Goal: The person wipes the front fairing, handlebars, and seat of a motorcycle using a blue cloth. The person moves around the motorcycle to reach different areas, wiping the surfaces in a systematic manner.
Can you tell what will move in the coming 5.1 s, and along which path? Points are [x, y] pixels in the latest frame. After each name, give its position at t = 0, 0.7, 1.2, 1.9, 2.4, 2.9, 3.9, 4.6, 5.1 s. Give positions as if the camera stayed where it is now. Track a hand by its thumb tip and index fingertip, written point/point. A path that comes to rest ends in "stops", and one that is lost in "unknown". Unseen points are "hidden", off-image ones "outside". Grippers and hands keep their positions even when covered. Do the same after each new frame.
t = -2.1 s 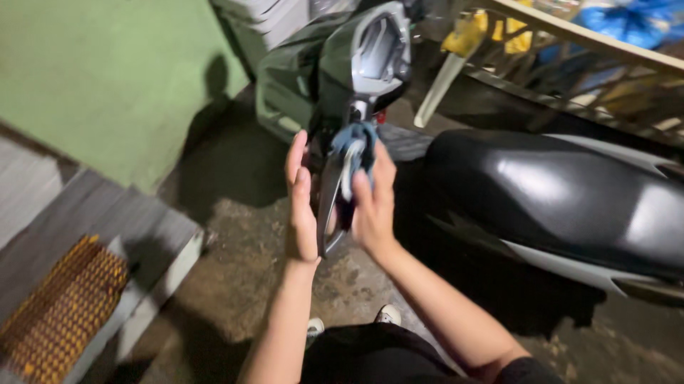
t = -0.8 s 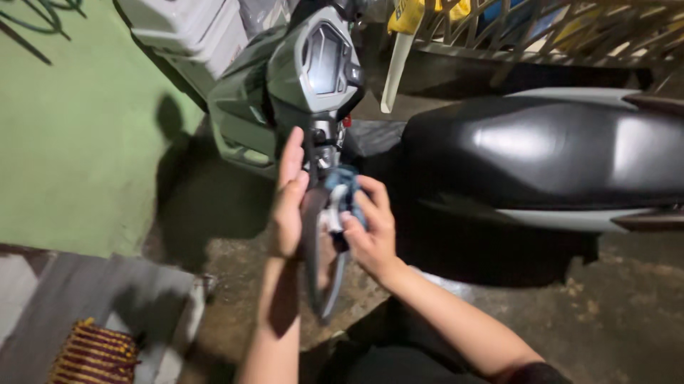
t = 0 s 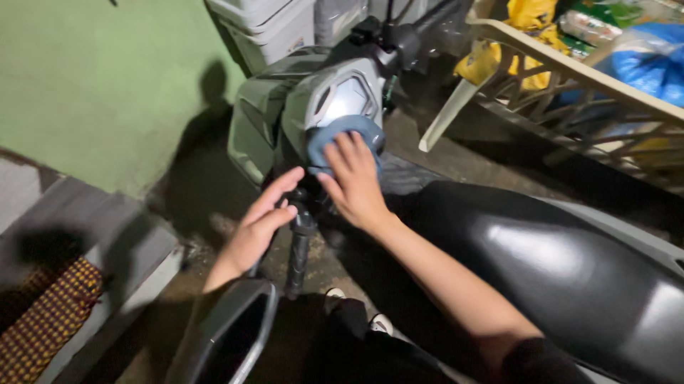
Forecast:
blue cloth: [344, 139] [340, 97] [328, 69] [338, 73] [345, 84] [344, 70] [323, 71] [362, 87] [371, 97]
left hand: [291, 210]/[299, 173] [305, 113]/[303, 78] [305, 67]/[308, 39] [299, 65]/[298, 32] [302, 68]/[297, 34] [300, 71]/[295, 37] [205, 59]/[195, 38] [318, 73]/[309, 40] [320, 76]/[307, 38]
right hand: [324, 178]/[329, 147] [325, 117]/[327, 87] [310, 98]/[319, 68] [327, 87]/[329, 59] [310, 99]/[309, 74] [325, 83]/[339, 57] [287, 132]/[285, 121] [352, 108]/[361, 88] [371, 101]/[376, 91]

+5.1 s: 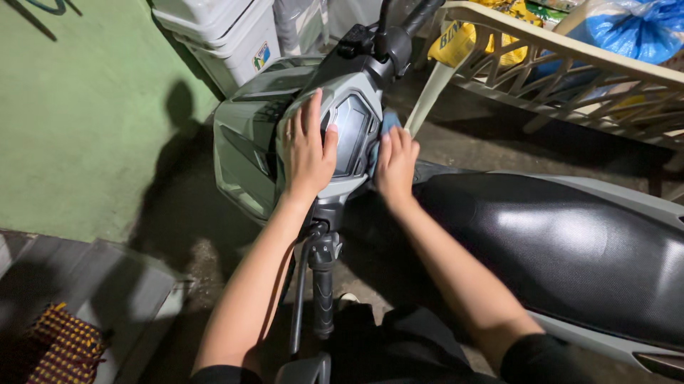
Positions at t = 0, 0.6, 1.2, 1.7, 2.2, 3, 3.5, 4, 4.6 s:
blue cloth: [385, 133] [367, 116] [358, 110] [360, 112] [351, 123] [351, 123] [347, 122] [352, 154] [384, 128]
left hand: [334, 128]/[316, 90] [317, 128]/[305, 91] [306, 124]/[294, 90] [305, 125]/[293, 90] [302, 126]/[291, 92] [300, 127]/[289, 93] [302, 126]/[290, 92] [311, 129]/[299, 92] [328, 135]/[324, 99]
right hand: [386, 139]/[388, 126] [358, 137]/[360, 113] [331, 134]/[338, 102] [346, 135]/[347, 105] [326, 147]/[326, 113] [332, 144]/[324, 128] [344, 124]/[337, 105] [323, 187]/[323, 155] [380, 141]/[391, 124]

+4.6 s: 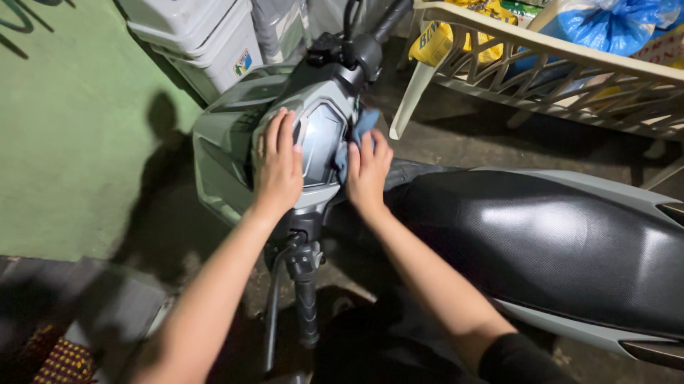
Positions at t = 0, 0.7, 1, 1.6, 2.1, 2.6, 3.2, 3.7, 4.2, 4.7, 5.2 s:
blue cloth: [358, 137] [368, 127] [378, 161] [373, 152] [378, 135] [339, 224] [341, 197] [375, 185] [329, 114] [298, 195] [344, 141]
left hand: [297, 148]/[290, 113] [343, 136]/[337, 96] [344, 131]/[340, 93] [345, 134]/[344, 93] [343, 114]/[330, 106] [340, 312]/[338, 295] [318, 299]/[307, 282] [370, 301]/[368, 283] [387, 271]/[378, 256] [406, 263]/[398, 249] [445, 163]/[436, 137]
right hand: [354, 150]/[364, 132] [361, 154]/[367, 134] [383, 149]/[368, 156] [373, 139]/[358, 143] [355, 164]/[352, 140] [333, 259]/[332, 239] [352, 183]/[339, 173] [381, 179]/[377, 171] [313, 134]/[319, 128] [299, 249]/[298, 239] [369, 177]/[362, 168]

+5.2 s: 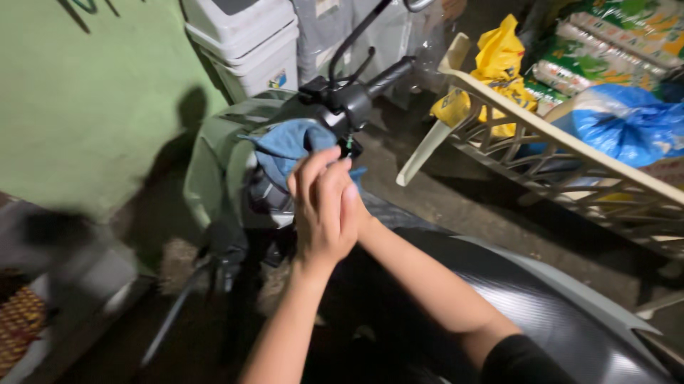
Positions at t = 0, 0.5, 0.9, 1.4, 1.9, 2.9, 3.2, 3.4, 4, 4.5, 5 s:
blue cloth: [294, 149] [464, 22] outside outside outside outside outside outside outside outside outside
left hand: [351, 188]/[345, 162] outside outside outside outside outside outside outside outside outside outside
right hand: [309, 189]/[306, 178] [499, 12]/outside outside outside outside outside outside outside outside outside outside

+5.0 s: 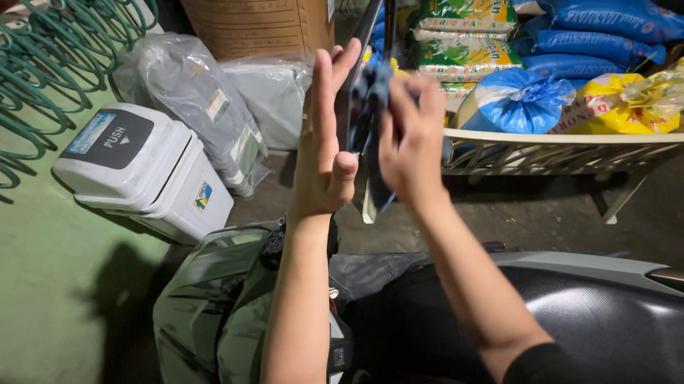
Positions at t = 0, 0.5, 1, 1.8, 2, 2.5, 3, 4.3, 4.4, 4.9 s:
blue cloth: [376, 107] [363, 182] [295, 110] [346, 72] [328, 145] [300, 223] [377, 248] [525, 355] [528, 355] [526, 315]
left hand: [347, 159]/[318, 51] [307, 141]/[313, 43] [308, 119]/[279, 83] [341, 88]/[353, 48] [327, 175]/[322, 132] [290, 259]/[286, 219] [370, 294]/[342, 238] [481, 372]/[473, 343] [471, 375]/[462, 346] outside/[447, 361]
right hand: [388, 113]/[389, 78] [394, 147]/[381, 137] [333, 54]/[340, 28] [429, 61]/[430, 20] [427, 56]/[425, 8] [418, 81]/[414, 35] [424, 279]/[437, 208] outside/[489, 358] outside/[503, 361] [505, 325]/[515, 304]

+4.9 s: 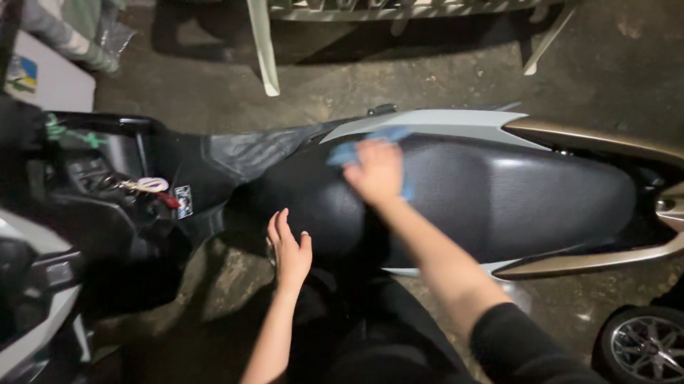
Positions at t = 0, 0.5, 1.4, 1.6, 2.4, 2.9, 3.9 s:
blue cloth: [371, 155] [434, 209] [501, 129] [434, 125] [506, 104] [459, 98] outside
left hand: [305, 233]/[285, 209] [391, 200]/[385, 165] [410, 157]/[405, 134] [407, 156]/[403, 134] [393, 133]/[385, 111] [382, 127]/[378, 104] [596, 145]/[601, 121]
right hand: [348, 168]/[361, 145] [414, 236]/[414, 208] [478, 148]/[493, 135] [419, 132]/[428, 114] [471, 100]/[481, 85] [432, 100]/[435, 87] outside

